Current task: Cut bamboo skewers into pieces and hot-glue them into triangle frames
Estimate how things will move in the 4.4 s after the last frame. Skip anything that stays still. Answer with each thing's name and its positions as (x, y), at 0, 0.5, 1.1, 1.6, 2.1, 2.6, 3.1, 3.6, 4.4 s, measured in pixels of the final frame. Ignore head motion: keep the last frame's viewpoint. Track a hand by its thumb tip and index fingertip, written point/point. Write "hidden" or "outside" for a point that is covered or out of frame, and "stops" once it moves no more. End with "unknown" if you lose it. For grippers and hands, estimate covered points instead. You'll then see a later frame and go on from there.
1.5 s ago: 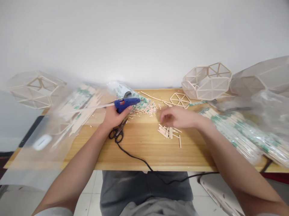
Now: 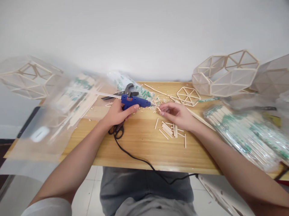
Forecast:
blue hot glue gun: (132, 102) (133, 105) (133, 104) (133, 106) (133, 106) (133, 106) (133, 106) (133, 106) (122, 92)
left hand: (138, 106)/(134, 112) (140, 108)/(137, 110) (142, 110)/(139, 108) (141, 111)/(136, 110) (139, 110)/(135, 108) (138, 110)/(134, 110) (136, 111)/(132, 112) (136, 112)/(132, 113) (131, 96)/(128, 104)

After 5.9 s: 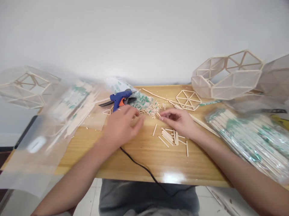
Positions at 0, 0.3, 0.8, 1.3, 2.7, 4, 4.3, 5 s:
short bamboo stick: (159, 115) (158, 119) (159, 121) stops
short bamboo stick: (155, 130) (155, 130) (148, 124) (150, 124) (150, 123) (149, 124) stops
left hand: (143, 115)/(136, 116) (154, 130)/(151, 129) (147, 124)/(145, 125) (149, 124)/(148, 126) (150, 124)/(149, 125) (141, 114)/(140, 114) (139, 112)/(137, 113) (139, 113)/(138, 113)
right hand: (159, 118)/(158, 117) (159, 120)/(157, 120) (160, 122)/(156, 122) (159, 122)/(156, 124) (160, 123)/(157, 123) (163, 118)/(162, 118) (163, 119)/(162, 120) (163, 120)/(161, 121)

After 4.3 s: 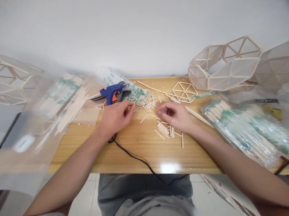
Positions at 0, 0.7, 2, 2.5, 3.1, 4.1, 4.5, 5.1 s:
left hand: (133, 106)/(132, 107) (133, 107)/(133, 107) (135, 111)/(135, 111) stops

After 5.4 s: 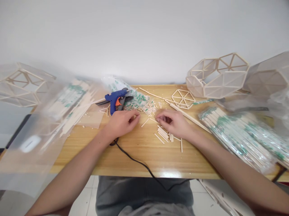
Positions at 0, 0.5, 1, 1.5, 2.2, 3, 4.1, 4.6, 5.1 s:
left hand: (137, 117)/(138, 117) (137, 117)/(138, 117) (137, 117)/(138, 117) (140, 119)/(139, 121) (143, 126)/(143, 125) (142, 123)/(142, 123) (141, 122)/(141, 122) (141, 123)/(141, 124) (143, 123)/(142, 124)
right hand: (158, 119)/(156, 122) (158, 119)/(156, 121) (158, 119)/(156, 121) (158, 119)/(156, 122) (156, 122)/(155, 124) (155, 127)/(152, 127) (158, 129)/(158, 130) (159, 127)/(161, 128) (157, 125)/(158, 127)

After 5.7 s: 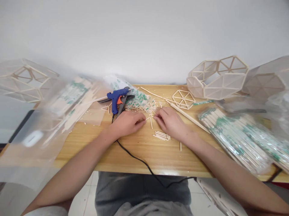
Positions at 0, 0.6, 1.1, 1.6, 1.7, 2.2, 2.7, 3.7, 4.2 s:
blue hot glue gun: (116, 95) (116, 95) (116, 95) (116, 95) (116, 95) (116, 95) (110, 86) (130, 104) (132, 104)
left hand: (144, 121)/(143, 121) (144, 121)/(144, 121) (145, 121)/(144, 121) (129, 105)/(128, 107) (119, 98)/(115, 106) (120, 99)/(112, 109) (116, 93)/(115, 95) (133, 109)/(129, 118) (134, 110)/(125, 120)
right hand: (155, 117)/(156, 119) (154, 119)/(155, 121) (155, 120)/(154, 120) (156, 120)/(154, 120) (155, 120)/(155, 120) (156, 120)/(154, 119) (155, 120)/(155, 120) (159, 114)/(156, 112) (158, 114)/(156, 113)

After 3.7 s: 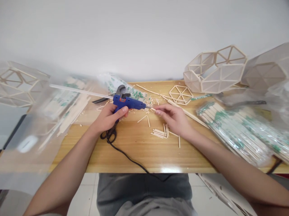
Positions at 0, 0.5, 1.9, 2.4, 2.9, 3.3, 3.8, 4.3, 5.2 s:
blue hot glue gun: (126, 103) (127, 103) (113, 95) stops
short bamboo stick: (154, 110) (155, 111) (152, 116) (151, 117) (151, 117) (151, 117) (151, 117) (151, 117) (152, 119)
left hand: (127, 108)/(125, 117) (129, 109)/(121, 120) (142, 120)/(143, 120) (146, 128)/(151, 126) (147, 128)/(151, 125) (147, 127)/(150, 125) (147, 127)/(151, 125) (148, 127)/(151, 125) (144, 121)/(143, 121)
right hand: (156, 112)/(153, 109) (155, 112)/(153, 111) (153, 117)/(150, 118) (153, 119)/(149, 119) (152, 119)/(151, 120) stops

